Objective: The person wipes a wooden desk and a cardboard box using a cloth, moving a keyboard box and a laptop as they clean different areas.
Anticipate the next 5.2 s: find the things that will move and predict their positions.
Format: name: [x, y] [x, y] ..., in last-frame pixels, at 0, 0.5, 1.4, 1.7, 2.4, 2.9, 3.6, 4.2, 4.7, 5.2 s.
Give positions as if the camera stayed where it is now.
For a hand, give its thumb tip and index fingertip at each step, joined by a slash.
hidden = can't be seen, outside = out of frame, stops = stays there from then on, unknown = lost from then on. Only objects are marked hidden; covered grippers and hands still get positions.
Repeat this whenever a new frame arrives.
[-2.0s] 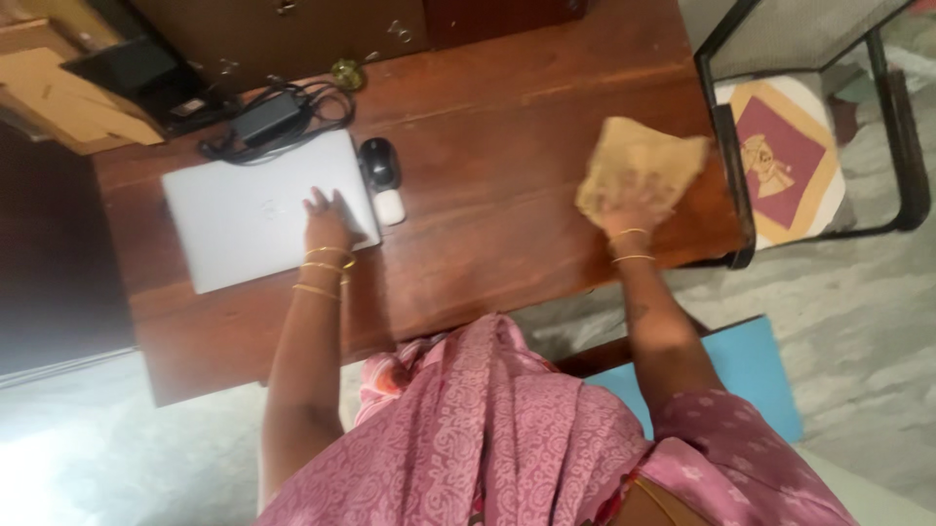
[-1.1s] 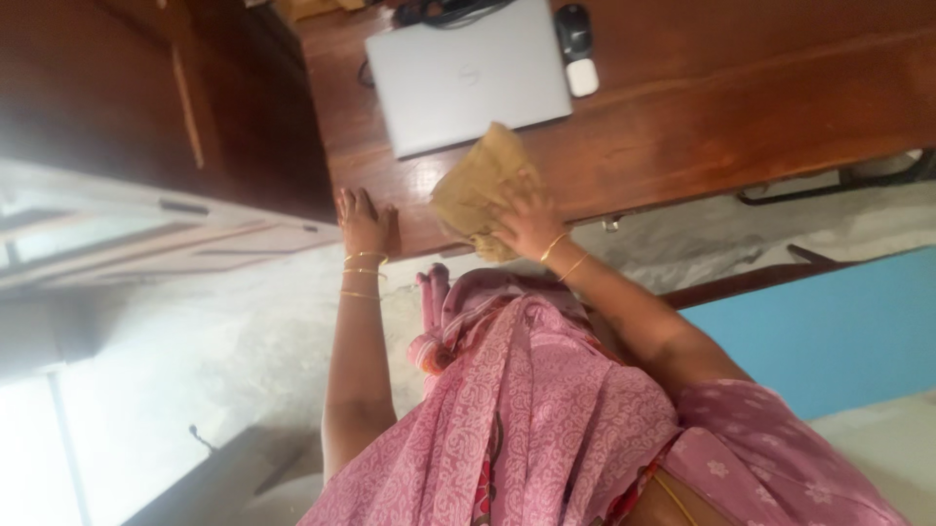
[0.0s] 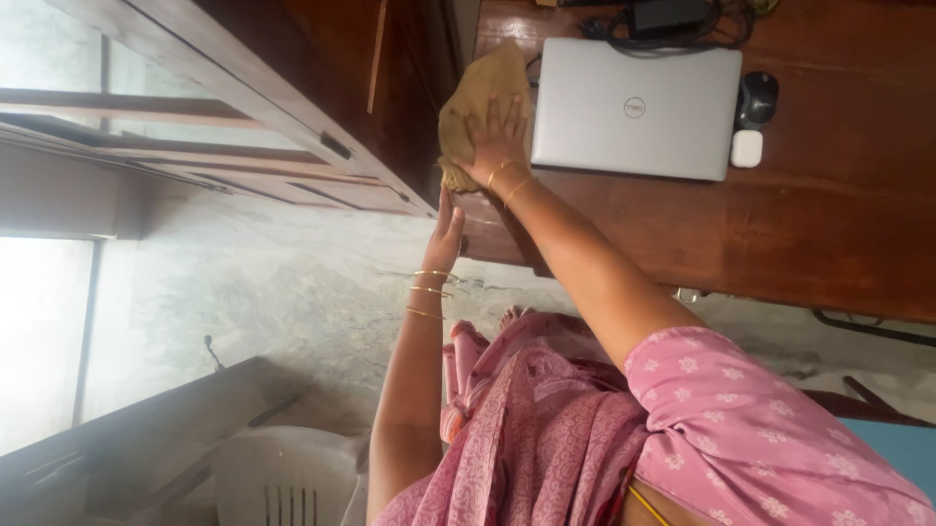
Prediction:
yellow-tan cloth: [484, 114] [537, 212] [740, 226] [863, 245] outside outside outside outside [856, 61] outside
left hand: [460, 210]/[443, 183] [506, 236]/[469, 188] [614, 292]/[629, 222] [715, 277]/[764, 216] [828, 197]/[828, 101] [833, 200]/[818, 108] [846, 195]/[828, 100] [823, 200]/[815, 108] [825, 199]/[816, 106] [835, 198]/[828, 102]
right hand: [453, 162]/[468, 113] [536, 259]/[529, 223] [697, 255]/[728, 227] [811, 267]/[848, 247] [905, 167]/[935, 129] outside outside outside [816, 92]/[823, 59] outside

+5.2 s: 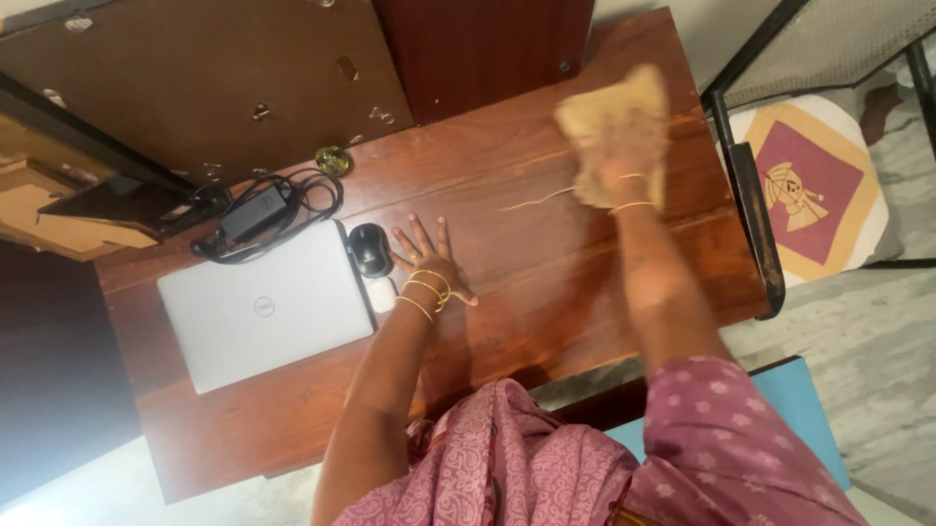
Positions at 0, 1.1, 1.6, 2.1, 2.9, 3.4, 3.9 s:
yellow-tan cloth: [617, 134] [615, 147] [667, 227] [509, 296] [353, 388] [290, 416] [431, 372]
left hand: [477, 305]/[440, 220] [478, 306]/[441, 219] [478, 302]/[440, 215] [457, 352]/[467, 318] [262, 446]/[182, 412] [264, 438]/[199, 398] [263, 456]/[193, 410]
right hand: [591, 145]/[612, 116] [589, 161]/[598, 134] [637, 224]/[663, 202] [482, 321]/[489, 286] [337, 405]/[310, 397] [282, 473]/[256, 440] [440, 381]/[420, 353]

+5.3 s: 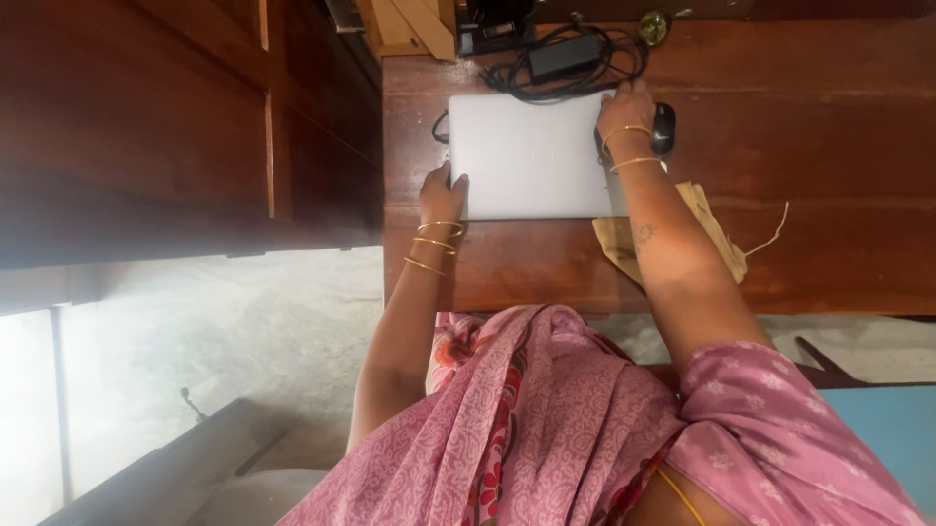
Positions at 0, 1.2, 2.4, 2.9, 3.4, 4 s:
yellow-tan cloth: [687, 231] [715, 133] [694, 185] [591, 153] [508, 183] [487, 153]
left hand: [464, 175]/[446, 159] [483, 200]/[468, 181] [486, 205]/[458, 173] [485, 198]/[463, 167] [412, 163]/[422, 165] [411, 146]/[432, 157]
right hand: [607, 95]/[621, 89] [708, 135]/[728, 101] [690, 185]/[692, 170] [539, 187]/[546, 142] [479, 240]/[469, 199] [444, 202]/[440, 157]

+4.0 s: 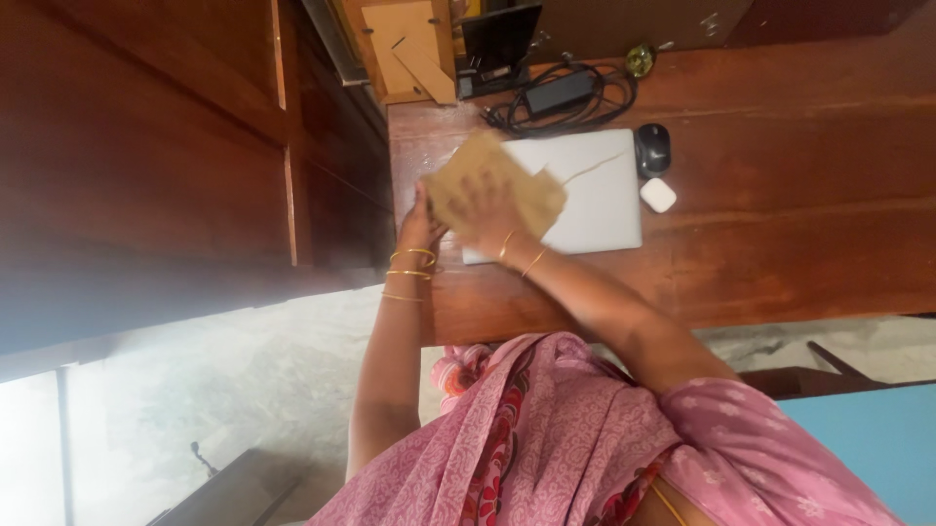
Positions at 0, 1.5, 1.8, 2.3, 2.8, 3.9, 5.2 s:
yellow-tan cloth: [493, 190] [740, 255] [805, 255] [749, 233] outside outside outside
left hand: [419, 189]/[439, 197] [549, 242]/[514, 232] [546, 242]/[512, 236] [660, 230]/[627, 213] [696, 249]/[683, 214] [877, 137]/[847, 99] [899, 175]/[873, 96]
right hand: [455, 240]/[448, 198] [690, 277]/[706, 244] [751, 254]/[775, 230] [706, 267]/[717, 230] [931, 216]/outside [903, 118]/[910, 83] [922, 35]/outside

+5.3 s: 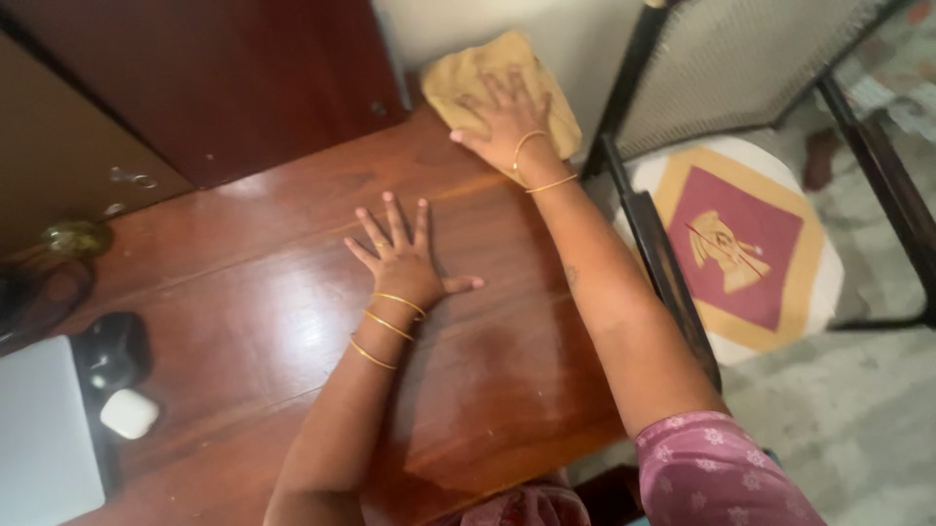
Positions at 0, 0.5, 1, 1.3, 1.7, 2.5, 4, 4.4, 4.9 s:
yellow-tan cloth: [500, 99] [517, 167] [501, 200] [501, 197] [508, 199] [521, 187] [515, 202] [511, 193] [513, 106]
left hand: [481, 289]/[420, 202] [480, 288]/[420, 202] [480, 286]/[416, 210] [482, 286]/[419, 212] [481, 288]/[422, 212] [474, 315]/[428, 210] [349, 408]/[277, 326] [352, 416]/[282, 328] [357, 413]/[277, 327]
right hand: [455, 140]/[461, 98] [470, 222]/[469, 173] [449, 260]/[446, 210] [449, 257]/[449, 208] [454, 245]/[461, 199] [474, 242]/[467, 192] [455, 231]/[473, 184] [455, 226]/[466, 178] [453, 115]/[472, 76]

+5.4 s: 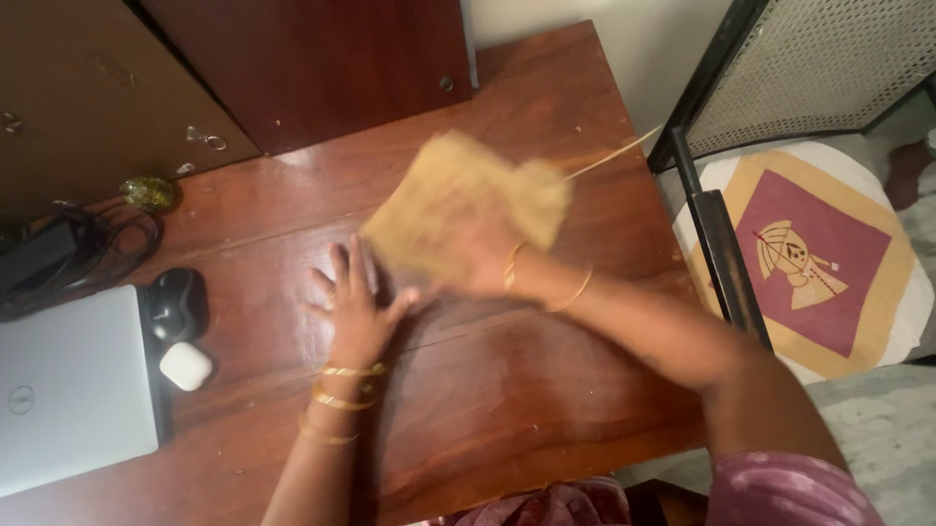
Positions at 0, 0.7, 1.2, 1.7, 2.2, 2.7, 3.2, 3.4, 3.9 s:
yellow-tan cloth: [465, 209] [572, 97] [578, 102] [491, 240] [478, 235] [386, 212] [488, 211] [531, 185] [321, 211]
left hand: [422, 292]/[355, 236] [453, 297]/[383, 237] [463, 301]/[404, 240] [455, 349]/[407, 252] [350, 367]/[270, 286] [343, 381]/[272, 284] stops
right hand: [437, 291]/[411, 240] [514, 97]/[526, 64] [518, 104]/[536, 68] [440, 284]/[438, 234] [427, 271]/[432, 224] [342, 262]/[342, 220] [437, 244]/[436, 199] [474, 211]/[490, 169] [304, 278]/[285, 235]

